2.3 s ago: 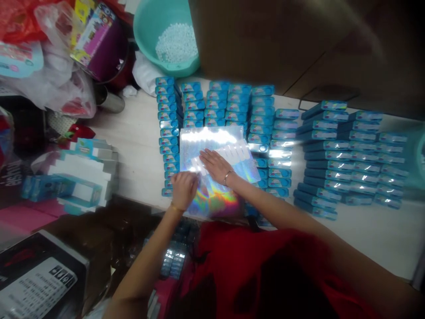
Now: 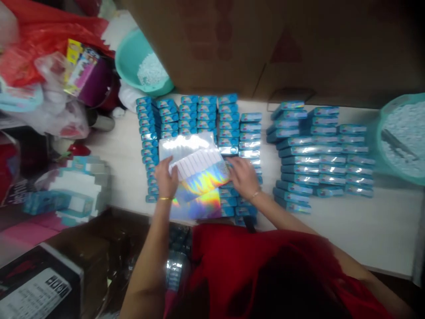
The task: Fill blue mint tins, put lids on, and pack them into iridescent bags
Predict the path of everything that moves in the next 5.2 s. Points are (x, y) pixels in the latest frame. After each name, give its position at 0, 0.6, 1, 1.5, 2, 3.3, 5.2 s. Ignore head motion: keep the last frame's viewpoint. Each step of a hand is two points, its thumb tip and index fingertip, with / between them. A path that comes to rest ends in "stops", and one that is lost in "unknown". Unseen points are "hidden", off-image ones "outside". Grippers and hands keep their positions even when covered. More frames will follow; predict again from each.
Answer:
holographic sticker sheet: (198, 174) (200, 177) (199, 177) (196, 174) (196, 174) (196, 175) (177, 251)
holographic sticker strip: hidden hidden hidden (176, 195) (256, 188) hidden hidden
left hand: (178, 166)/(176, 157) (167, 174)/(170, 172) (169, 179)/(172, 177) (166, 203)/(161, 205) (244, 188)/(243, 190) (179, 186)/(174, 183) (121, 239)/(130, 240)
right hand: (233, 170)/(225, 159) (184, 174)/(177, 168) (185, 174)/(177, 169) (189, 178)/(185, 186) (266, 188)/(267, 192) (224, 166)/(226, 156) unknown

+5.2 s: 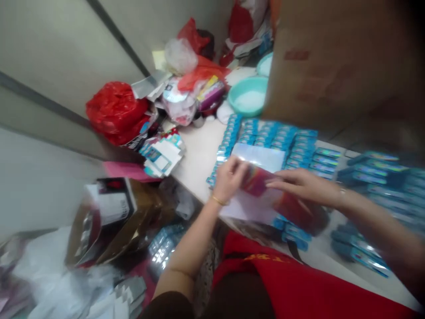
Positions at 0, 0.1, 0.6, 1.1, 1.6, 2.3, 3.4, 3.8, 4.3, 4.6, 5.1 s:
holographic sticker sheet: (267, 195) (247, 184) (242, 181) (245, 178) (244, 174) (247, 170) (247, 170) (247, 170) (246, 176) (253, 178) (254, 176)
holographic sticker strip: hidden hidden hidden hidden (267, 163) (319, 203) (313, 209) stops
left hand: (247, 164)/(243, 171) (227, 151)/(224, 159) (247, 160)/(246, 164) (268, 157)/(270, 157) (267, 160)/(266, 161) (309, 198)/(301, 197) (310, 206)/(305, 203) (300, 189)/(306, 186) (261, 161)/(261, 156) (266, 161)/(264, 163) (273, 165)/(273, 166)

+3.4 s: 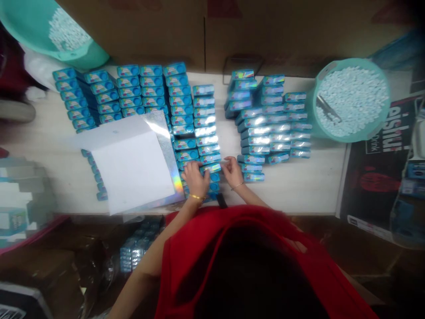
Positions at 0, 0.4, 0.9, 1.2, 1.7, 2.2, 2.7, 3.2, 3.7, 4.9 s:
holographic sticker sheet: (133, 166) (133, 166) (134, 176) (135, 180) (134, 177) (138, 168) (138, 168) (138, 168) (138, 168) (143, 176)
holographic sticker strip: hidden hidden hidden hidden (149, 145) (187, 171) (213, 179) (213, 177) (210, 180) (210, 180)
left hand: (206, 169)/(203, 167) (187, 163)/(191, 156) (140, 146)/(140, 138) (139, 148)/(143, 150) (145, 153)/(148, 153) (181, 170)/(177, 173) (207, 181)/(206, 184) (207, 180)/(205, 180) (193, 173)/(198, 165) (150, 144)/(155, 141)
right hand: (223, 165)/(222, 162) (225, 167)/(220, 156) (163, 140)/(166, 129) (148, 145)/(152, 147) (151, 135)/(161, 143) (196, 165)/(196, 170) (223, 177)/(224, 181) (222, 175)/(221, 174) (223, 175)/(219, 164) (162, 163)/(158, 150)

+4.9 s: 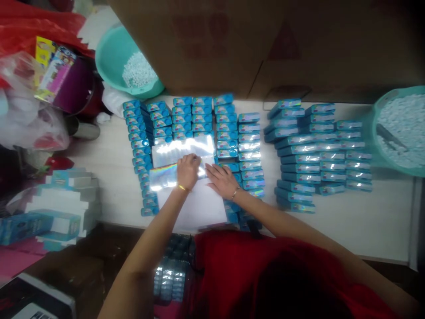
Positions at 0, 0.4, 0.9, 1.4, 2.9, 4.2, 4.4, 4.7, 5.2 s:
holographic sticker strip: hidden (203, 172) (241, 212) (262, 218) hidden hidden hidden hidden (255, 215)
holographic sticker strip: hidden hidden hidden hidden hidden (230, 216) (253, 229) (264, 226) (259, 223)
left hand: (198, 164)/(201, 161) (201, 170)/(201, 171) (235, 212)/(229, 213) (254, 220)/(253, 223) (189, 166)/(190, 163) (223, 226)/(215, 224) (249, 237)/(240, 235) (256, 231)/(252, 231) (251, 227)/(250, 228)
right hand: (208, 183)/(204, 170) (208, 183)/(204, 171) (255, 209)/(247, 210) (272, 218)/(272, 223) (202, 171)/(203, 167) (248, 210)/(234, 199) (267, 235)/(263, 233) (280, 232)/(280, 237) (272, 228)/(272, 233)

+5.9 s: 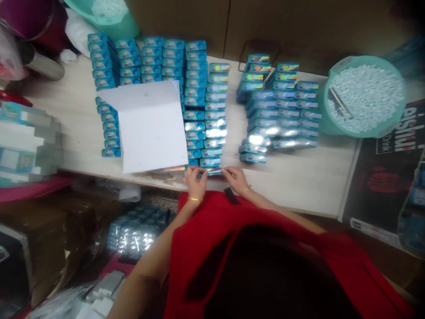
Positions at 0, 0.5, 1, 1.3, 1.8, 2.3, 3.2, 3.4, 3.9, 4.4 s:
holographic sticker sheet: (151, 128) (151, 128) (151, 128) (151, 128) (151, 128) (151, 128) (144, 136) (153, 145) (162, 134) (169, 136)
row of blue boxes: (216, 120) (216, 120) (216, 120) (212, 124) (215, 122) (233, 118) (229, 118) stops
left hand: (206, 172)/(205, 173) (206, 172)/(204, 171) (208, 179)/(211, 163) (213, 174)/(218, 148) (218, 168)/(227, 145) (236, 166)/(247, 141) unknown
right hand: (222, 170)/(222, 176) (222, 170)/(221, 173) (222, 166)/(218, 163) (210, 86)/(215, 68) (206, 82)/(209, 69) (219, 79)/(221, 66) (170, 91)/(175, 86) (153, 101)/(157, 91) (162, 84)/(165, 93) (167, 72)/(167, 76)

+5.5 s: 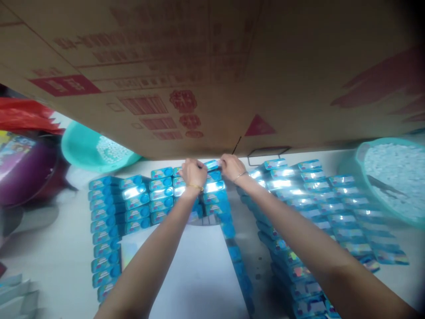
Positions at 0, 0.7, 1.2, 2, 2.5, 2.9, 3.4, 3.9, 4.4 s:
holographic sticker sheet: (196, 270) (196, 270) (193, 288) (189, 295) (187, 293) (187, 293) (187, 293) (187, 293) (154, 309)
holographic sticker strip: hidden hidden hidden hidden (189, 215) (215, 176) (217, 177) (214, 177) (210, 180)
left hand: (203, 166)/(204, 168) (196, 163)/(189, 159) (181, 234)/(180, 228) (181, 257)/(187, 249) (181, 213)/(173, 216) unknown
right hand: (222, 161)/(220, 163) (203, 194)/(202, 188) (191, 241)/(190, 224) (190, 230)/(192, 229) (201, 214)/(201, 219) (226, 173)/(226, 177) (226, 173)/(226, 175) (227, 181)/(222, 181) (187, 292)/(189, 280)

